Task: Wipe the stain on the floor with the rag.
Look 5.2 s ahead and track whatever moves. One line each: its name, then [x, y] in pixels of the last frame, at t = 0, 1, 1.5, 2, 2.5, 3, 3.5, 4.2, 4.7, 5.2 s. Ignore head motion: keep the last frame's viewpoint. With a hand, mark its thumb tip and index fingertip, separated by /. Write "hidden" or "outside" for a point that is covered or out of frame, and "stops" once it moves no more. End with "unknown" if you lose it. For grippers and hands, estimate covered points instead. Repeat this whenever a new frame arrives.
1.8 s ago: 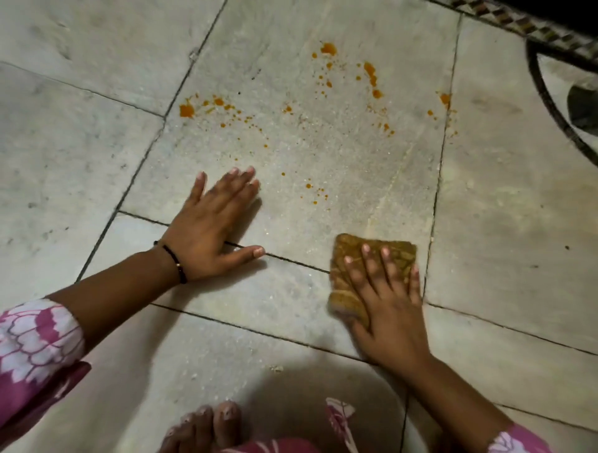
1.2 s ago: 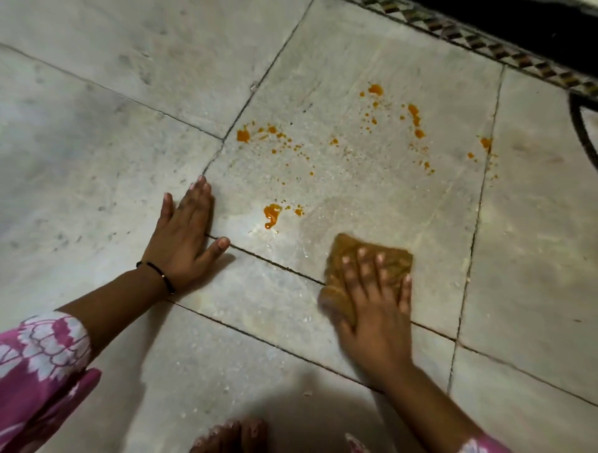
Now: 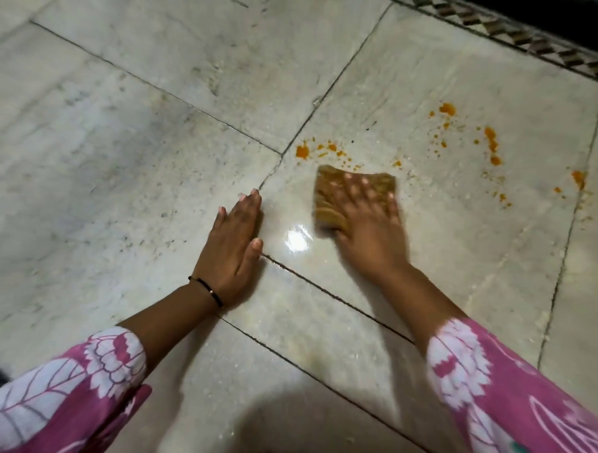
mustard-yellow rag: [354, 201] [418, 314] [473, 249] [532, 271] [478, 319] [406, 299] [403, 237] [397, 229] [392, 255] [391, 220]
left hand: [260, 235]/[257, 196] [333, 265]/[317, 213] [336, 266]/[318, 214] [334, 264]/[319, 213] [333, 265]/[318, 214] [333, 266]/[318, 215] [334, 265]/[319, 214] [335, 265]/[318, 216] [308, 241]/[288, 196] [278, 225]/[254, 184]
right hand: [331, 228]/[335, 182] [384, 342]/[390, 291] [425, 260]/[449, 224] [489, 278]/[513, 243] [461, 353]/[457, 298] [391, 339]/[385, 287] [372, 257]/[378, 218] [376, 259]/[371, 217] [357, 289]/[360, 247] [365, 257]/[365, 215]

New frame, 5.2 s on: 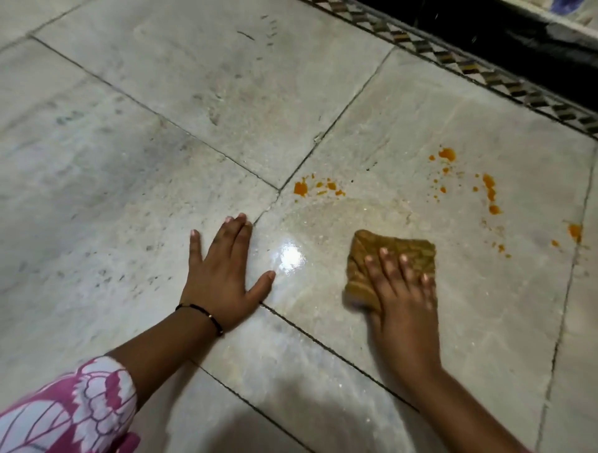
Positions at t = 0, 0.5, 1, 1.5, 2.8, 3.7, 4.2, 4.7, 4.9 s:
mustard-yellow rag: [391, 270] [351, 258] [315, 238] [410, 208] [492, 292] [456, 265] [530, 393] [504, 333] outside
left hand: [271, 267]/[248, 221] [270, 267]/[247, 220] [270, 269]/[248, 222] [271, 267]/[246, 220] [320, 300]/[302, 240] [464, 286]/[422, 242] [472, 288]/[428, 245] [460, 289]/[425, 246] [485, 293]/[452, 247]
right hand: [361, 307]/[362, 260] [445, 226]/[454, 212] [285, 272]/[281, 236] [382, 219]/[387, 190] [479, 322]/[475, 270] [453, 301]/[445, 256] [549, 429]/[508, 381] [501, 371]/[485, 317] outside/[597, 333]

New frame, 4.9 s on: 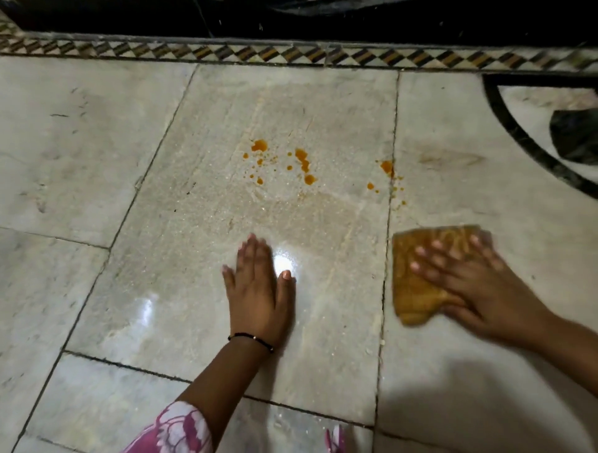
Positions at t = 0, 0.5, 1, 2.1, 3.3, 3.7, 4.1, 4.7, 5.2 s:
mustard-yellow rag: [439, 271] [394, 262] [353, 155] [402, 160] [339, 195] [294, 177] [369, 156] [378, 169] [360, 235]
left hand: [287, 269]/[262, 236] [323, 264]/[289, 228] [322, 263]/[290, 229] [322, 262]/[288, 229] [320, 262]/[276, 231] [320, 263]/[272, 231] [321, 263]/[275, 229] [320, 264]/[280, 231] [280, 296]/[264, 238]
right hand: [430, 301]/[409, 259] [383, 298]/[365, 259] [340, 181]/[344, 137] [396, 169]/[395, 133] [344, 217]/[323, 180] [290, 193]/[284, 160] [363, 173]/[356, 135] [377, 192]/[362, 152] [368, 258]/[337, 228]

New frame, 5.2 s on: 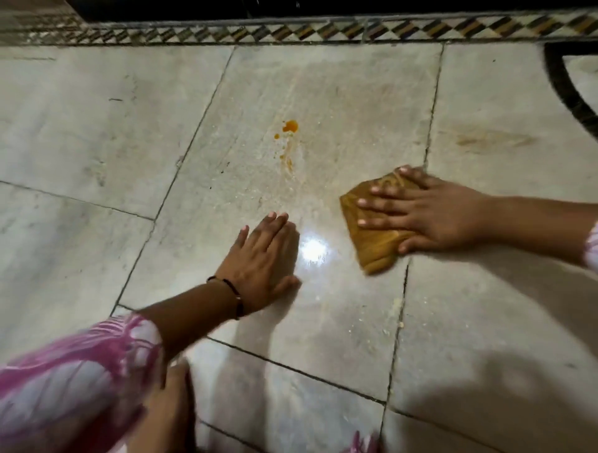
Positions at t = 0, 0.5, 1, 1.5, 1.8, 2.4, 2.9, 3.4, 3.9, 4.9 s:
mustard-yellow rag: [385, 219] [291, 264] [307, 278] [336, 191] [277, 229] [317, 234] [275, 204] [329, 153] [402, 146] [325, 174]
left hand: [301, 272]/[288, 217] [212, 273]/[227, 217] [227, 180]/[221, 145] [232, 196]/[230, 163] [232, 198]/[226, 166] [231, 198]/[227, 165] [231, 199]/[228, 166] [236, 185]/[226, 146] [247, 178]/[241, 138] [247, 185]/[226, 129]
right hand: [391, 242]/[361, 211] [300, 292]/[269, 270] [288, 321]/[268, 278] [317, 205]/[325, 174] [258, 254]/[261, 215] [303, 259]/[315, 221] [252, 231]/[273, 194] [303, 166]/[321, 137] [373, 154]/[411, 127] [314, 199]/[320, 165]

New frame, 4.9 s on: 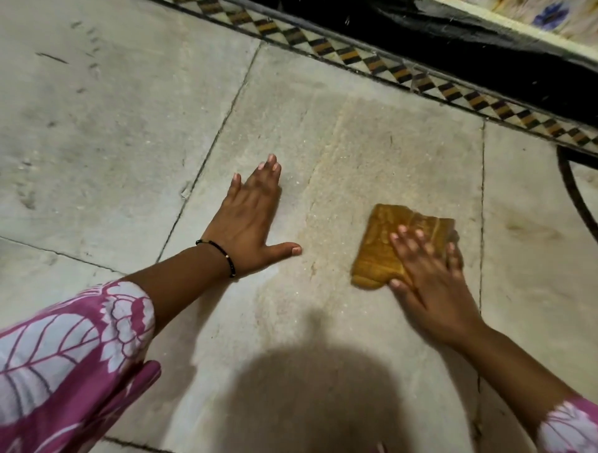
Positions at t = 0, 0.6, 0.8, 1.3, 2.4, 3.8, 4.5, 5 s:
mustard-yellow rag: [404, 248] [364, 198] [420, 285] [385, 210] [434, 177] [420, 292] [475, 311] [366, 283]
left hand: [304, 247]/[279, 166] [304, 244]/[283, 172] [302, 244]/[287, 180] [308, 239]/[293, 182] [306, 240]/[293, 184] [242, 267]/[225, 219] [250, 275]/[234, 225] [250, 274]/[233, 224]
right hand: [391, 276]/[391, 232] [346, 225]/[354, 184] [410, 321]/[421, 269] [332, 227]/[366, 180] [403, 194]/[427, 156] [419, 334]/[400, 280] [451, 338]/[449, 284] [357, 326]/[337, 284]

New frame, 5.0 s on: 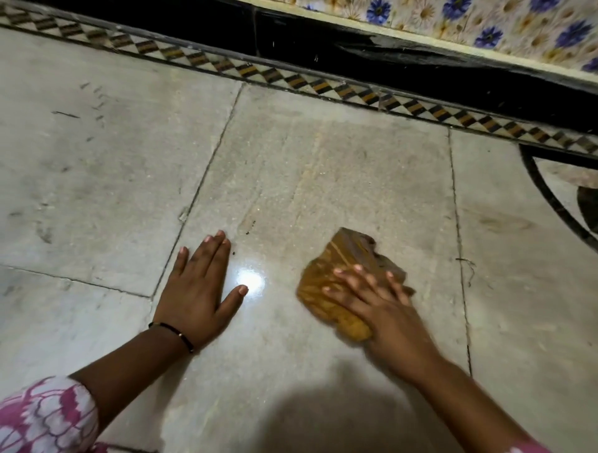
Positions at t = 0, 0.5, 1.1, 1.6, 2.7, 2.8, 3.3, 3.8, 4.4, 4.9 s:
mustard-yellow rag: [350, 282] [270, 204] [312, 230] [517, 276] [418, 334] [414, 321] [369, 309] [384, 203] [441, 373] hidden
left hand: [244, 284]/[227, 241] [243, 284]/[209, 230] [243, 285]/[216, 232] [306, 297]/[285, 237] [303, 296]/[283, 242] [304, 294]/[283, 241] [304, 298]/[283, 244] [301, 299]/[282, 241] [374, 292]/[321, 225] unknown
right hand: [346, 323]/[324, 285] [253, 234]/[235, 200] [296, 266]/[277, 224] [484, 259]/[496, 261] [397, 351]/[408, 324] [383, 319]/[420, 282] [350, 334]/[351, 285] [363, 209]/[375, 182] [422, 372]/[413, 327] unknown

